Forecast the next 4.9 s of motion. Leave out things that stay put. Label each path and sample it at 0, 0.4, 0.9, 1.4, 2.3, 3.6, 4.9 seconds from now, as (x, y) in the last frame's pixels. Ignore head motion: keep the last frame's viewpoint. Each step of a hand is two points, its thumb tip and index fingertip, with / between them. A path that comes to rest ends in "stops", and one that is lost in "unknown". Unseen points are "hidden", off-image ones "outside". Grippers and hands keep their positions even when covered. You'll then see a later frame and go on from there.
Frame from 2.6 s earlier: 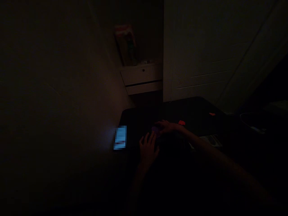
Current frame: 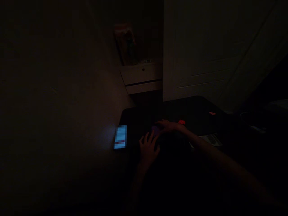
right hand: (159, 135)/(155, 124) (160, 132)/(154, 124) (159, 132)/(154, 124) (159, 133)/(154, 124) (160, 131)/(158, 126) (161, 135)/(159, 132) (160, 136)/(159, 133)

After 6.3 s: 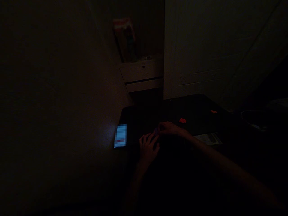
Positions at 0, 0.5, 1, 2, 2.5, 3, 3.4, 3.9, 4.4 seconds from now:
right hand: (159, 133)/(159, 131) (160, 133)/(159, 131) (161, 132)/(159, 131) (159, 134)/(159, 131) (161, 136)/(158, 134) (161, 136)/(157, 135) (164, 138)/(159, 136) stops

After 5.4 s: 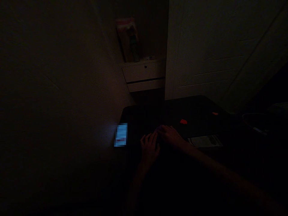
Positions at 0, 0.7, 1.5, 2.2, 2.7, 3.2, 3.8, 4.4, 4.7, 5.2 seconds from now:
left hand: (157, 144)/(158, 133) (157, 143)/(157, 134) (159, 137)/(159, 131) (159, 137)/(158, 131) (160, 136)/(158, 130) stops
right hand: (161, 135)/(157, 131) (161, 129)/(160, 120) (159, 129)/(157, 119) (157, 129)/(158, 119) (160, 126)/(158, 119) stops

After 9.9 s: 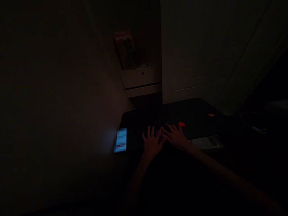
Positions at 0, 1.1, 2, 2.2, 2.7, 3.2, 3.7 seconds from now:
left hand: (165, 139)/(161, 130) (164, 139)/(160, 129) (161, 138)/(158, 130) (160, 139)/(159, 130) (157, 138)/(158, 129) (158, 143)/(159, 137) (159, 145)/(159, 138)
right hand: (164, 137)/(161, 128) (164, 136)/(162, 128) (162, 138)/(164, 128) (162, 138)/(163, 128) (163, 146)/(159, 137) (161, 148)/(158, 137) (163, 149)/(161, 139)

